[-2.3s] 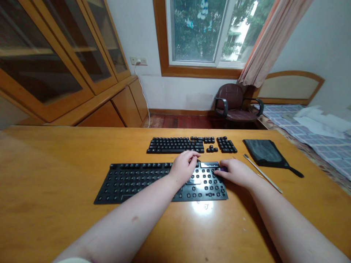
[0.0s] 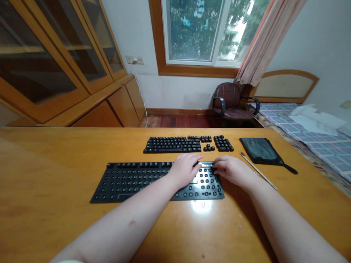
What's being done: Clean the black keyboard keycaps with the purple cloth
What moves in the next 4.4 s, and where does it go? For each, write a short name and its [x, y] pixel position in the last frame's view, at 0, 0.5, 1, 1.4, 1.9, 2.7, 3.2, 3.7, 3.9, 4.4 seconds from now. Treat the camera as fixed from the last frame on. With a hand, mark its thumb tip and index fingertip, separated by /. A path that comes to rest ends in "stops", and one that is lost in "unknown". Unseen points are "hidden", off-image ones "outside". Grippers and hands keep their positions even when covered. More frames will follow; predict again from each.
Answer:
wire keycap puller: hidden hidden [237, 162] [235, 161] [229, 153] [217, 162] [217, 156] [221, 150] [220, 154] [218, 164]
black keycap: [214, 169] [214, 169] [214, 169] [214, 169] [214, 169] [214, 169] [214, 166] [214, 164] [210, 163] [204, 167]
left hand: [200, 165]/[202, 158] [205, 173]/[205, 161] unknown
right hand: [215, 171]/[212, 170] [215, 171]/[215, 170] [240, 156]/[241, 156] [229, 166]/[239, 165] [230, 154]/[227, 152] [216, 167]/[214, 169] [216, 162]/[213, 164] [217, 158]/[215, 161] [213, 160]/[211, 161] [211, 166]/[207, 166]

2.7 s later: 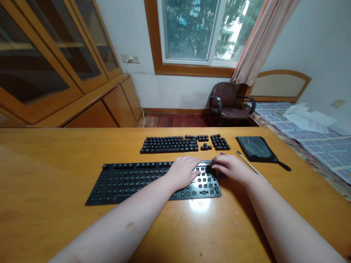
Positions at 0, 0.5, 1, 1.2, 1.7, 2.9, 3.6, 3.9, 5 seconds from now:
wire keycap puller: [214, 161] [214, 155] [218, 149] [216, 153] [214, 163] [212, 168] [214, 165] [213, 161] [210, 168]
black keycap: [210, 168] [211, 165] [210, 163] [207, 162] [200, 166] [198, 167] [196, 164] [197, 162] [193, 165]
left hand: [201, 173]/[203, 161] [201, 173]/[202, 161] [201, 173]/[202, 160] [203, 173]/[203, 159] [201, 170]/[203, 161] [197, 168]/[203, 160] [197, 165]/[201, 158] [197, 161]/[199, 160] [199, 167]/[203, 159]
right hand: [213, 166]/[211, 168] [213, 161]/[210, 164] [214, 157]/[211, 160] [210, 159]/[207, 160] [207, 165]/[204, 166] [205, 168]/[198, 167] [207, 166]/[199, 165] [207, 164]/[201, 165] [205, 169]/[198, 166]

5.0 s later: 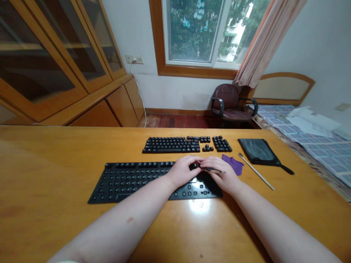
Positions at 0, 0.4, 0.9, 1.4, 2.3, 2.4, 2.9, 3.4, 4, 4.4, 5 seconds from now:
wire keycap puller: [212, 169] [214, 172] [225, 145] [256, 149] [259, 158] stops
black keycap: [195, 166] [193, 164] [194, 160] [195, 161] [202, 167] [202, 167] [203, 166] [206, 165] [215, 167] stops
right hand: [207, 170]/[200, 167] [209, 170]/[201, 167] [228, 152]/[225, 149] [261, 156]/[259, 153] [206, 169]/[202, 163] [206, 169]/[202, 164] [206, 168]/[204, 164] [209, 167]/[206, 161] [216, 169]/[215, 166] stops

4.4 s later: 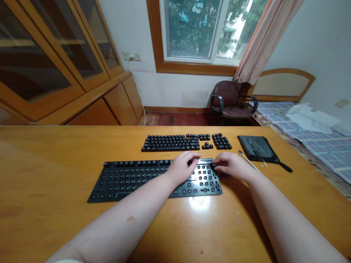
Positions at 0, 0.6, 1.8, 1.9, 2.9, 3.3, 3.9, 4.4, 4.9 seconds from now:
purple cloth: [235, 162] [235, 162] [235, 162] [235, 162] [235, 162] [235, 162] [235, 162] [235, 162] [224, 168]
black keycap: [220, 134] [220, 134] [220, 134] [220, 134] [220, 134] [220, 134] [221, 134] [197, 159] [197, 158]
right hand: [217, 168]/[213, 165] [216, 168]/[215, 166] [215, 167]/[214, 168] [216, 162]/[214, 163] [231, 136]/[228, 136] [221, 133]/[220, 133] [223, 131]/[224, 131] [204, 159]/[203, 153] [224, 154]/[226, 154]

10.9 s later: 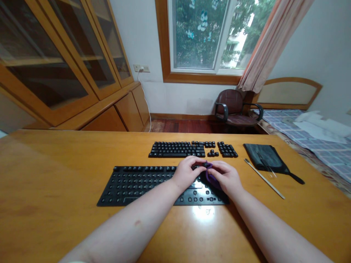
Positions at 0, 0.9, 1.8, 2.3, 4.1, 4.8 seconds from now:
purple cloth: [212, 176] [214, 178] [212, 177] [212, 176] [222, 179] [219, 176]
left hand: [205, 168]/[206, 163] [205, 169]/[207, 166] [205, 171]/[208, 169] [204, 171]/[208, 170] [204, 168]/[205, 160] [205, 170]/[207, 163]
right hand: [209, 169]/[207, 165] [211, 168]/[210, 169] [209, 169]/[208, 167] [208, 171]/[209, 168] [217, 167]/[215, 167] [210, 171]/[208, 167]

